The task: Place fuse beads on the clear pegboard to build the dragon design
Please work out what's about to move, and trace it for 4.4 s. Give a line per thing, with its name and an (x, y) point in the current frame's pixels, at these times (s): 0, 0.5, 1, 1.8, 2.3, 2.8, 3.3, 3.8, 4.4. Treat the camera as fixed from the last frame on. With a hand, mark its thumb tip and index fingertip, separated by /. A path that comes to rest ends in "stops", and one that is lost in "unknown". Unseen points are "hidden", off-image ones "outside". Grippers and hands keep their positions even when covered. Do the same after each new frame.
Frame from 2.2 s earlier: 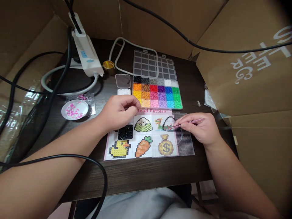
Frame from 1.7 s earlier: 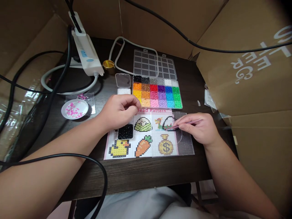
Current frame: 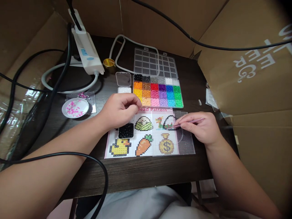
right hand: (177, 124)/(177, 125) (178, 124)/(177, 125) (178, 124)/(177, 125) (177, 123)/(176, 124) (178, 124)/(177, 124) (183, 120)/(181, 118) (183, 119)/(179, 119) (177, 123)/(175, 124) (177, 123)/(175, 124)

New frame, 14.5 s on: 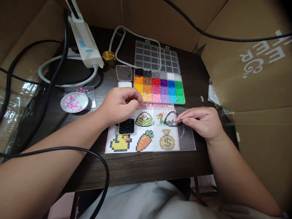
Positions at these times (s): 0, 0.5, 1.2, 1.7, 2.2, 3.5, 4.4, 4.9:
pink tweezers: (188, 118) (188, 118) (188, 118) (189, 118) (189, 118) (193, 104) stops
left hand: (136, 104)/(141, 105) (136, 104)/(141, 105) (136, 104)/(141, 106) (136, 104)/(141, 105) (136, 104)/(141, 105) (137, 107)/(145, 99) stops
right hand: (180, 121)/(179, 120) (180, 121)/(179, 120) (180, 120)/(179, 121) (180, 119)/(179, 120) (181, 120)/(179, 120) (187, 102)/(181, 102) stops

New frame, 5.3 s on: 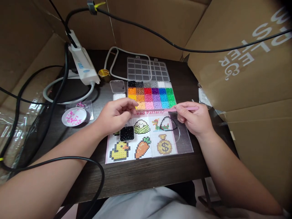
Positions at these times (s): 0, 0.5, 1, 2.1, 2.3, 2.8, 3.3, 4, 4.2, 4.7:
pink tweezers: (182, 109) (182, 109) (184, 105) (181, 106) (185, 100) (191, 94) (196, 100) (181, 110) (181, 110) (189, 104)
right hand: (175, 106)/(173, 109) (176, 106)/(173, 108) (179, 103)/(177, 102) (176, 105)/(172, 103) (182, 99)/(178, 98) (197, 91)/(195, 90) (195, 94)/(195, 87) (180, 102)/(178, 101) (180, 102)/(178, 101) (189, 96)/(190, 88)

